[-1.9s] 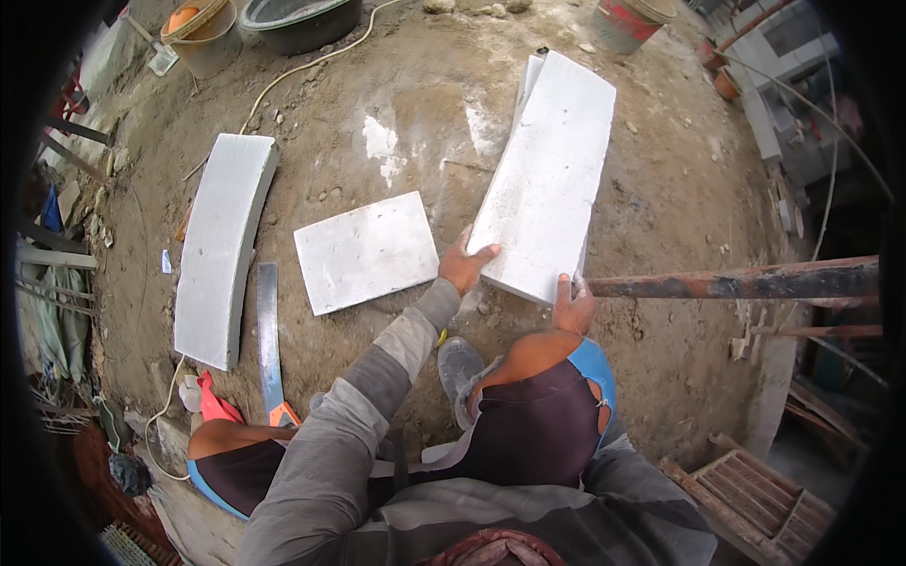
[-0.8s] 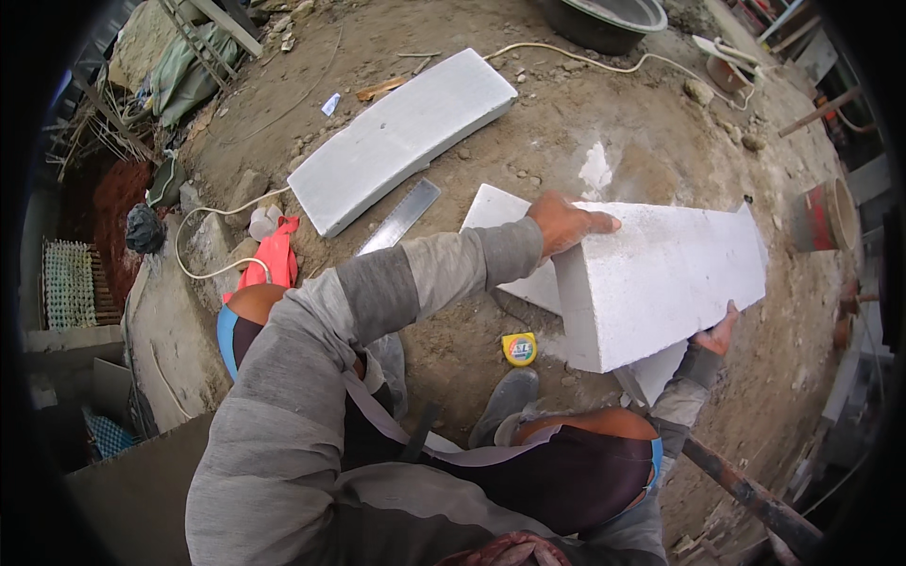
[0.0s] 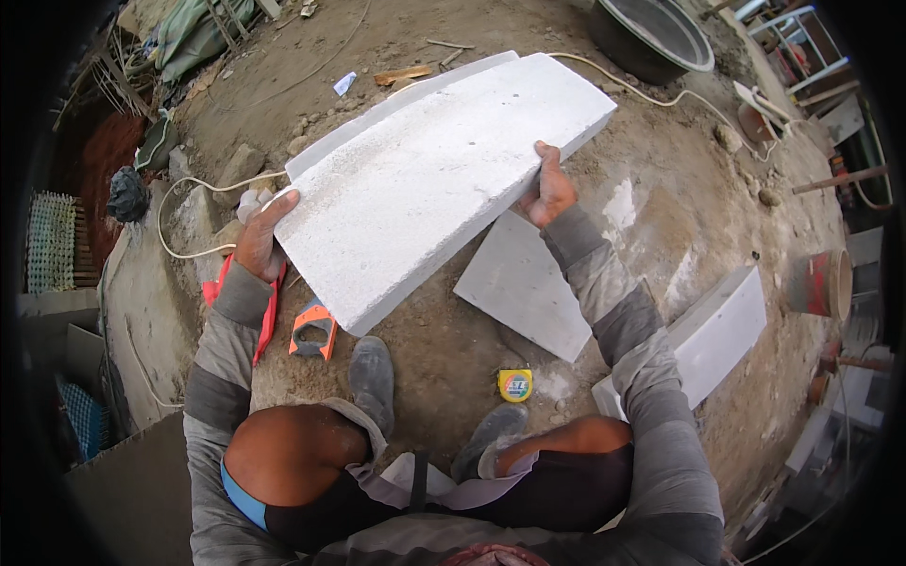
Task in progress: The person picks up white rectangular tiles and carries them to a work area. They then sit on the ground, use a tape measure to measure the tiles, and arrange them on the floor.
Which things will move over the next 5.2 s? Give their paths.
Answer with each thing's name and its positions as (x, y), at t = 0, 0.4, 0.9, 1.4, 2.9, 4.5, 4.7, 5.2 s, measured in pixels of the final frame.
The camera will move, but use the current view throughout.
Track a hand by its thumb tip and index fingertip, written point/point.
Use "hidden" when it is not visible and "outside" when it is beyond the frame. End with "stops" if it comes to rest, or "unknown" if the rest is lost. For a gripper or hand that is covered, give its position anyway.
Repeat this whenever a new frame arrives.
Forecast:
long white block: (432, 184) (388, 162) (404, 146) (387, 125) (437, 137) stops
long white block: (712, 337) (712, 337) (712, 337) (712, 337) (691, 310) (535, 160) stops
squarish white block: hidden hidden hidden hidden (657, 395) (623, 385) stops
left hand: (290, 194)/(306, 187) (259, 175)/(269, 171) (278, 150)/(285, 150) (255, 162)/(262, 169) (661, 327)/(654, 281) (484, 195)/(511, 155) (516, 301)/(539, 277) (548, 261)/(551, 230)
right hand: (539, 143)/(522, 151) (473, 138)/(451, 146) (468, 130)/(457, 148) (600, 275)/(597, 273) (707, 329)/(691, 315) (626, 408)/(609, 406) (625, 407)/(614, 398) (623, 408)/(612, 397)

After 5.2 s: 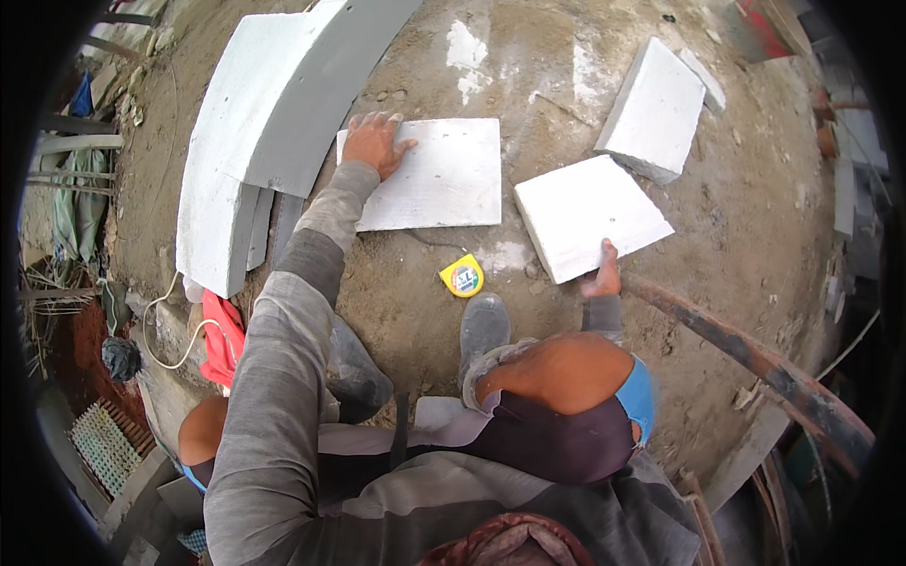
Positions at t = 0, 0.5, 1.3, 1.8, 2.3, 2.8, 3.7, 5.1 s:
short rectangular white block: (425, 173) (418, 201) (397, 192) (307, 243) (302, 253) (306, 252) (313, 266) (494, 124)
squarish white block: (590, 216) (596, 221) (594, 221) (594, 221) (574, 223) (548, 233) (449, 208) (449, 208)
left hand: (412, 143)/(399, 114) (408, 178)/(377, 144) (347, 212)/(347, 209) (246, 264)/(228, 249) (258, 267)/(216, 250) (262, 265)/(216, 247) (310, 294)/(247, 266) (266, 247)/(266, 228)
right hand: (608, 238)/(595, 233) (613, 243)/(601, 237) (445, 186)/(485, 164) (386, 239)/(398, 202) (606, 198)/(634, 202) (585, 217)/(622, 198) (422, 224)/(438, 204) (589, 133)/(577, 134)

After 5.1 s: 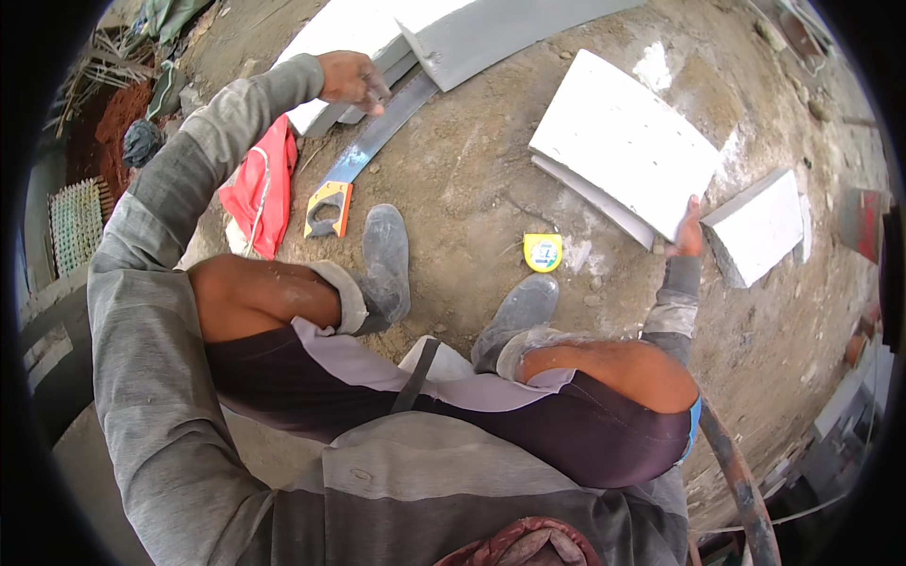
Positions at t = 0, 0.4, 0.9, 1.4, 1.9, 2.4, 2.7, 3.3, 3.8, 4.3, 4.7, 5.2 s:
short rectangular white block: (623, 141) (629, 141) (642, 158) (631, 153) (625, 152) (628, 162) stops
hand saw with orange handle: (361, 153) (366, 153) (381, 146) (266, 207) (346, 136) (545, 141) (541, 148) (545, 152) (554, 153) (558, 162) stops
left hand: (380, 111)/(387, 95) (336, 260)/(339, 252) (328, 270)/(330, 264) (184, 305)/(183, 303) (224, 289)/(224, 192) (488, 219)/(472, 188) (483, 231)/(474, 197) (487, 235)/(478, 203) (497, 239)/(492, 202) (504, 242)/(497, 206) stops
right hand: (701, 203)/(686, 196) (691, 196)/(676, 196) (693, 223)/(680, 206) (683, 210)/(670, 218) (682, 211)/(673, 210) (619, 84)/(628, 81) (618, 76)/(621, 82) (619, 75)/(624, 81) (633, 94)/(638, 98) stops

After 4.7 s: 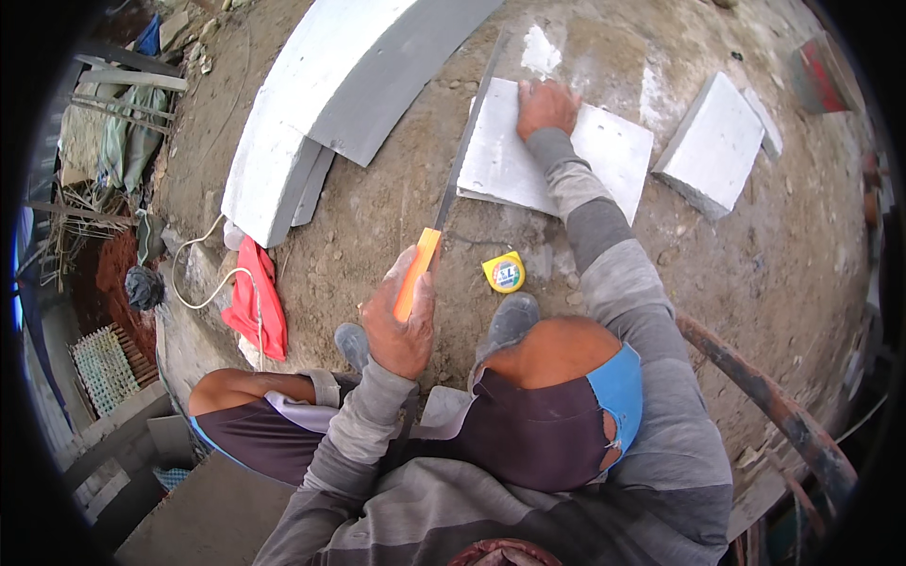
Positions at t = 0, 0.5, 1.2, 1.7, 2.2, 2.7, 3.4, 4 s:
hand saw with orange handle: (450, 191) (454, 193) (449, 186) (444, 227) (446, 212) (448, 216) (444, 230) (447, 225)
left hand: (423, 280)/(412, 255) (429, 279)/(414, 253) (427, 272)/(414, 248) (417, 315)/(405, 290) (422, 296)/(410, 273) (426, 299)/(414, 276) (420, 316)/(408, 293) (423, 308)/(411, 285)

